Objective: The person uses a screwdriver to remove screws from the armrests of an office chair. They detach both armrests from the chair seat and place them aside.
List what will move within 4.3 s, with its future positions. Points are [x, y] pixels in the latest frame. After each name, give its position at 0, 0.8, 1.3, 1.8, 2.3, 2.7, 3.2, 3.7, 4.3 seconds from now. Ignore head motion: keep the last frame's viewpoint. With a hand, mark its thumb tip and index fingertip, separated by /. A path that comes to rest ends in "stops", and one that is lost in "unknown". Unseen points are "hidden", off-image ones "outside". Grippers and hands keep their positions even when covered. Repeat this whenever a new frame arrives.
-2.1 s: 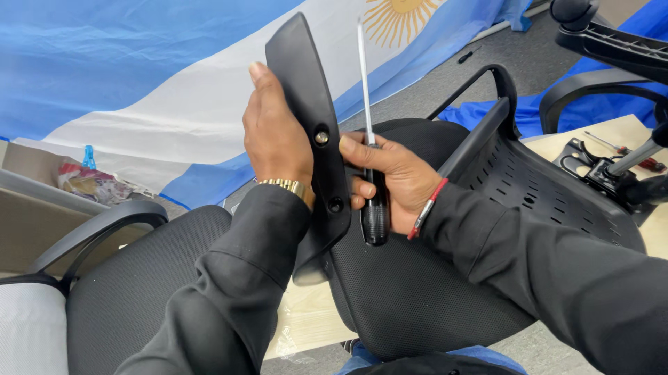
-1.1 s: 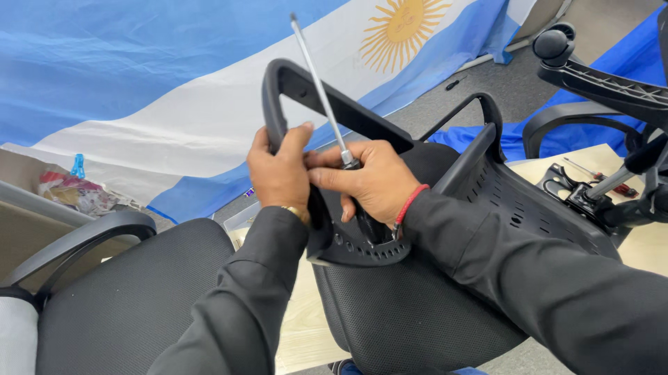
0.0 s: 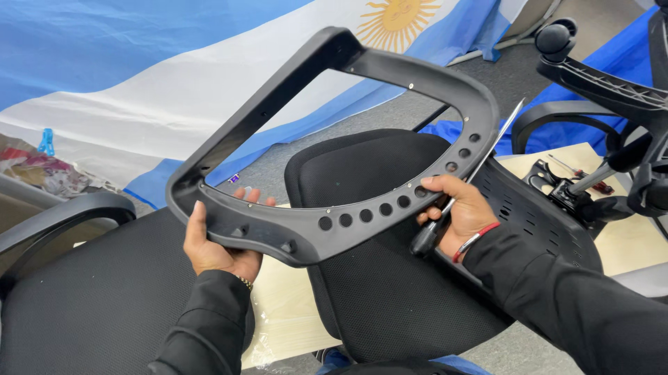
black plastic loop armrest with round holes: [334, 156] [376, 159] [331, 209] [237, 240] [146, 285] [140, 286] [109, 303] stops
long screwdriver with black handle: [467, 180] [490, 204] [464, 232] [372, 232] [291, 246] [265, 276] [291, 229] [304, 239] [306, 236]
small metal screw: hidden hidden hidden hidden hidden hidden hidden [244, 271] [265, 253]
left hand: [197, 209]/[239, 194] [308, 219]/[308, 225] [234, 205]/[250, 220] [219, 295]/[246, 308] [157, 332]/[179, 345] [138, 330]/[149, 345] [170, 315]/[176, 317] [238, 270]/[245, 267] [255, 252]/[261, 246]
right hand: [428, 178]/[432, 184] [475, 186]/[466, 195] [436, 238]/[433, 237] [343, 249]/[342, 246] [256, 269]/[260, 264] [228, 291]/[244, 281] [271, 243]/[273, 236] [295, 249]/[287, 243] [283, 252]/[286, 247]

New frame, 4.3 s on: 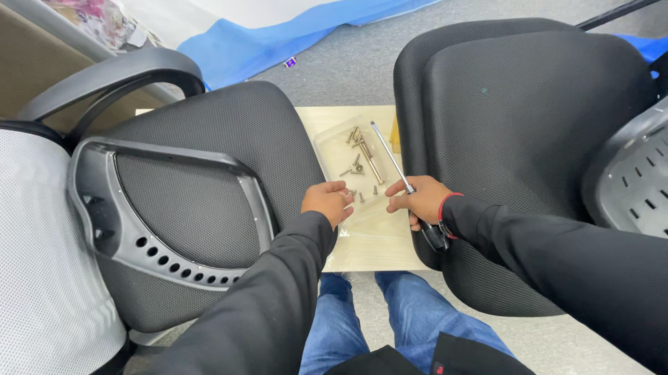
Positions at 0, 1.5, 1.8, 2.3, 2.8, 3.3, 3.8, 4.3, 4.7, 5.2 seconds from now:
long screwdriver with black handle: [408, 186] [456, 206] [456, 206] [451, 200] [417, 202] [458, 171] [496, 139] [422, 136] [413, 156] [463, 232]
black perforated chair back with attached armrest: [639, 177] [639, 177] [639, 177] [639, 177] [620, 236] [630, 217] outside [581, 195] [565, 209] [632, 245]
black mesh seat cushion: [532, 167] [568, 193] [609, 198] outside stops
left hand: [344, 192]/[346, 184] [482, 219]/[434, 193] [473, 223]/[435, 201] [481, 197]/[458, 190] [462, 187]/[453, 192] [544, 136]/[508, 155] [589, 137]/[538, 134] [461, 161]/[437, 137] [471, 178]/[454, 150] [580, 286]/[545, 260]
right hand: [393, 203]/[391, 197] [534, 254]/[525, 235] [583, 203]/[566, 192] [571, 181]/[544, 180] [611, 99]/[603, 110] [655, 113]/[661, 100] [534, 183]/[615, 135] [621, 197]/[647, 176] outside outside

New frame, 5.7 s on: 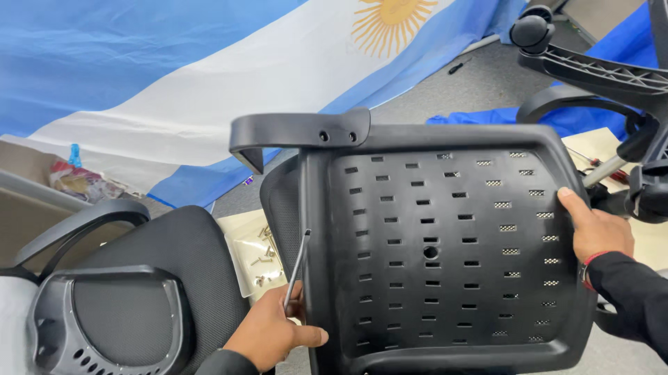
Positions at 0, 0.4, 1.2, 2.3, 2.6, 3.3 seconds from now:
long screwdriver with black handle: [287, 300] [289, 314] [256, 317] [230, 342] [243, 321] [364, 216]
black perforated chair back with attached armrest: [444, 250] [433, 253] [405, 266] [374, 261] stops
left hand: [319, 337]/[316, 309] [328, 337]/[308, 319] [286, 327]/[269, 307] [249, 347]/[227, 334] [264, 324]/[227, 315] [255, 179]/[226, 194]
right hand: [571, 212]/[564, 197] [544, 203]/[550, 224] [455, 253]/[453, 199] [409, 303]/[353, 276] [358, 292]/[341, 264] [370, 250]/[373, 256]

